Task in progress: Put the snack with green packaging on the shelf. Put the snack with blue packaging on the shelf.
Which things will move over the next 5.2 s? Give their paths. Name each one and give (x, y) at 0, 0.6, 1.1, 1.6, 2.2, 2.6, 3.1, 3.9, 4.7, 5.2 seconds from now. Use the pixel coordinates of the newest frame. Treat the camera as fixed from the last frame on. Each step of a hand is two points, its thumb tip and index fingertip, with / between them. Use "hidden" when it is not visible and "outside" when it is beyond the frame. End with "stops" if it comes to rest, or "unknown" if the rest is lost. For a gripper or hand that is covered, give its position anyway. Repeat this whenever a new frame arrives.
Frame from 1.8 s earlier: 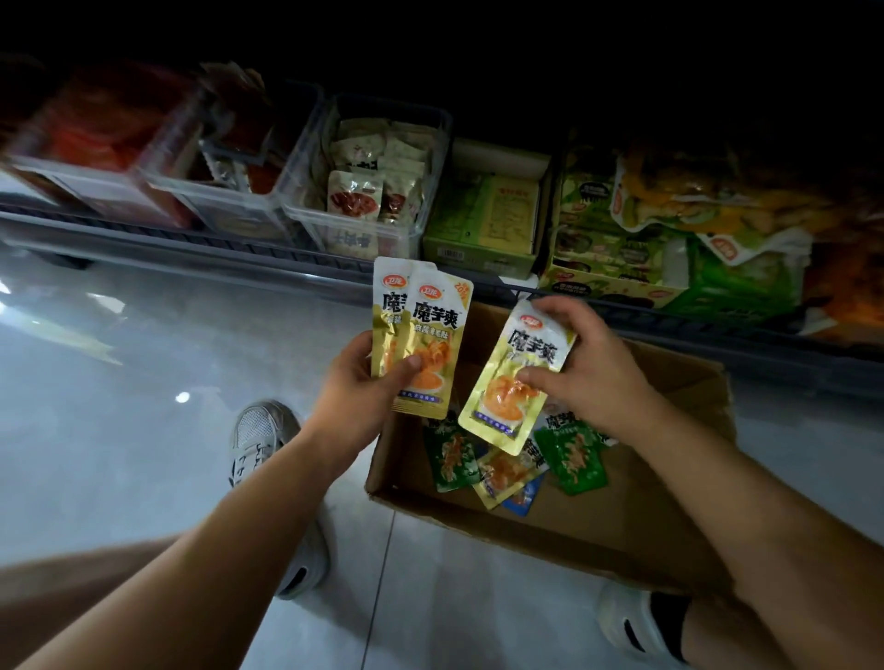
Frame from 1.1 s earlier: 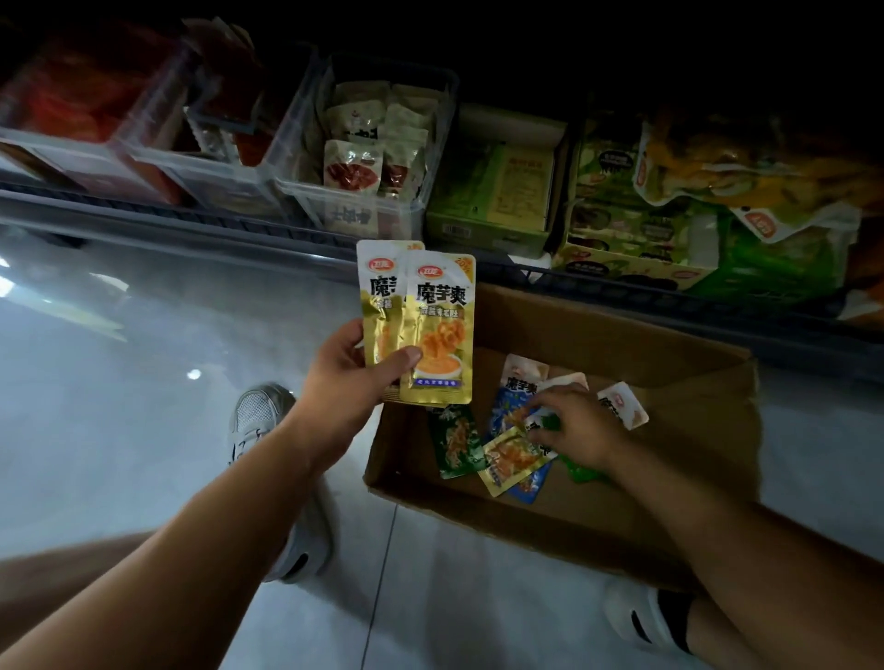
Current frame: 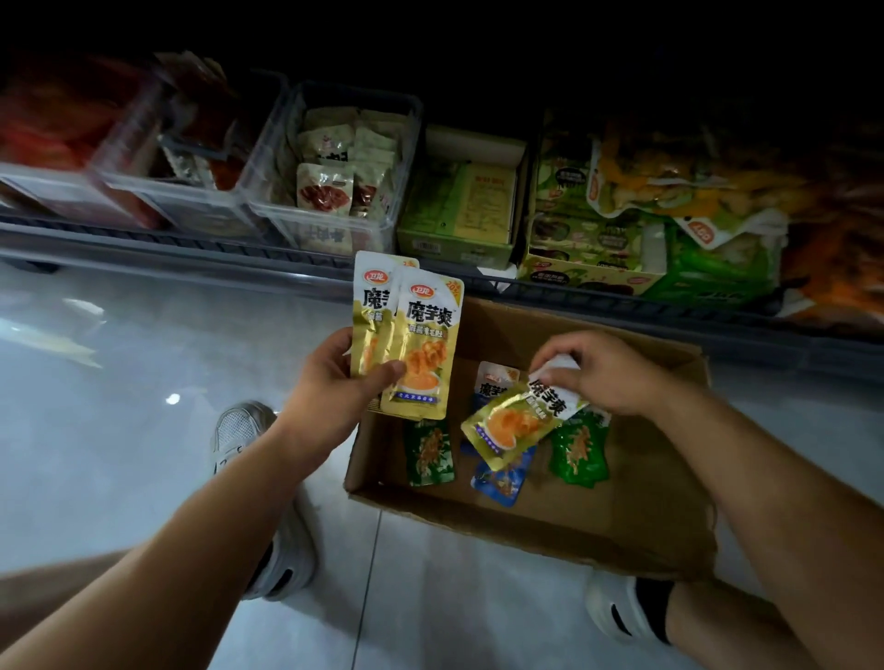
bunch of yellow snack packets: (376, 321) (487, 313) (654, 133) hidden hidden hidden hidden hidden hidden hidden
yellow snack packet: (424, 344) (529, 330) hidden hidden hidden hidden hidden hidden hidden hidden
yellow snack packet: (522, 413) (592, 358) outside hidden hidden hidden outside outside outside hidden
left hand: (397, 369)/(391, 343) (521, 388)/(507, 338) (712, 290)/(707, 140) unknown
right hand: (537, 375)/(528, 372) (567, 252)/(603, 215) (825, 156)/(789, 90) unknown

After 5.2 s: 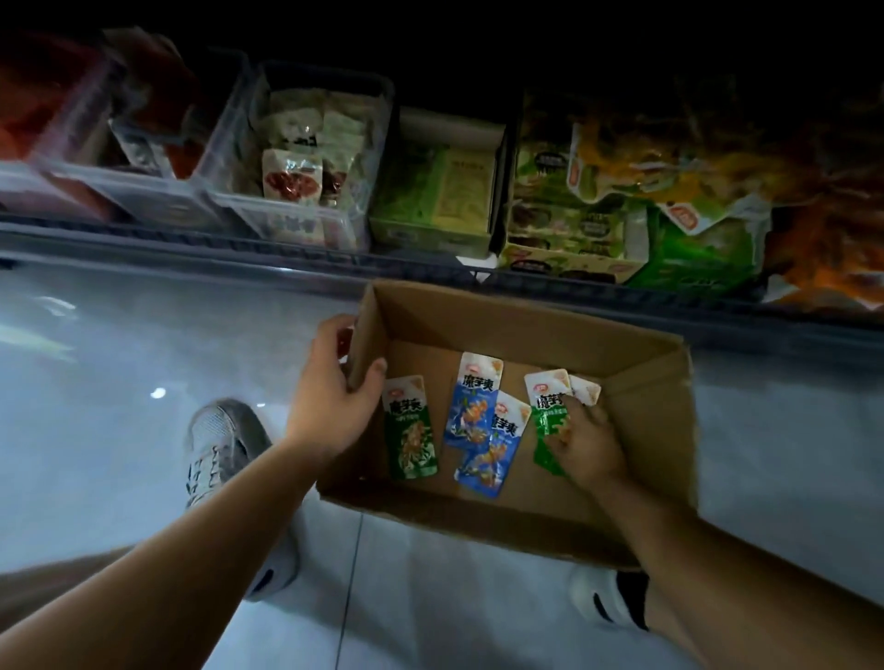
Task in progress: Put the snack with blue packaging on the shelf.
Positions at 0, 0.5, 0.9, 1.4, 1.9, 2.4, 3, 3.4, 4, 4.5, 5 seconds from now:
green snack packet: (551, 419) (548, 413) (464, 360) (419, 353) (413, 350) (367, 324) (280, 336) (297, 325) (318, 343) (339, 337) (465, 277)
green snack packet: (583, 407) (583, 407) (583, 407) (583, 407) (536, 428) (434, 343) (293, 330) (316, 318) (347, 333) (358, 352) (502, 315)
green snack packet: (409, 427) (409, 427) (409, 427) (409, 427) (409, 427) (409, 427) (409, 427) (440, 413) (458, 403) (473, 366) (543, 333)
left hand: (380, 362)/(358, 320) (384, 363)/(353, 323) (442, 370)/(456, 370) (404, 358)/(412, 360) (398, 355)/(407, 357) (363, 334)/(363, 324) (296, 335)/(290, 326) (313, 323)/(310, 313) (344, 342)/(337, 330) (363, 347)/(353, 334) (496, 285)/(495, 250)
right hand: (549, 434)/(564, 394) (553, 420)/(549, 387) (457, 388)/(481, 302) (548, 430)/(569, 390) (545, 442)/(538, 399) (457, 344)/(466, 312) (429, 460)/(414, 421) (454, 449)/(454, 428) (466, 428)/(452, 383) (469, 367)/(460, 328) (541, 304)/(543, 286)

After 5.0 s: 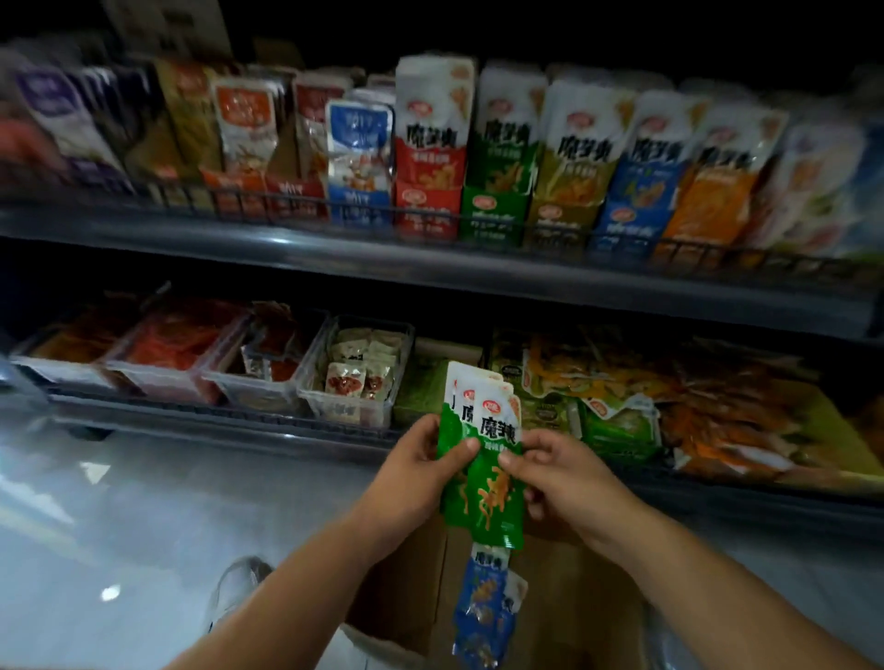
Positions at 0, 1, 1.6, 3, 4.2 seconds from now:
green snack packet: (457, 442) (524, 94) (515, 114) hidden hidden
green snack packet: (496, 470) (520, 124) (515, 132) (505, 140) (501, 151)
left hand: (472, 445)/(472, 428) (487, 107)/(491, 81) (481, 105)/(476, 100) (464, 131)/(458, 79) (461, 260)/(453, 232)
right hand: (497, 457)/(500, 448) (531, 106)/(545, 85) (528, 105)/(543, 97) (515, 126)/(534, 67) (519, 305)/(526, 272)

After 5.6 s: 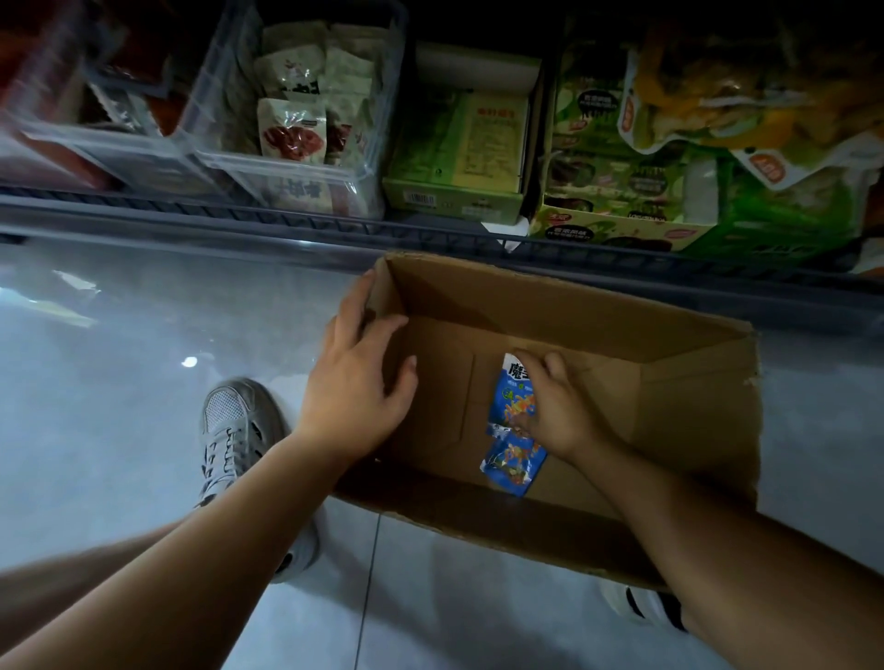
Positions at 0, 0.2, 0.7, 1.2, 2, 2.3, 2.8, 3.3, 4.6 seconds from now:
blue snack packet: (515, 397) (523, 395) (433, 356) (433, 355) (540, 361) hidden hidden hidden hidden
blue snack packet: (517, 455) (517, 455) (517, 455) (519, 439) (688, 452) hidden hidden hidden hidden
left hand: (414, 361)/(406, 320) (415, 359)/(409, 322) (425, 361)/(426, 356) (424, 356)/(426, 349) (548, 376)/(545, 348) (779, 205)/(791, 121) unknown
right hand: (514, 415)/(518, 350) (523, 403)/(530, 337) (538, 393)/(549, 330) (520, 433)/(532, 374) (636, 306)/(643, 296) outside unknown

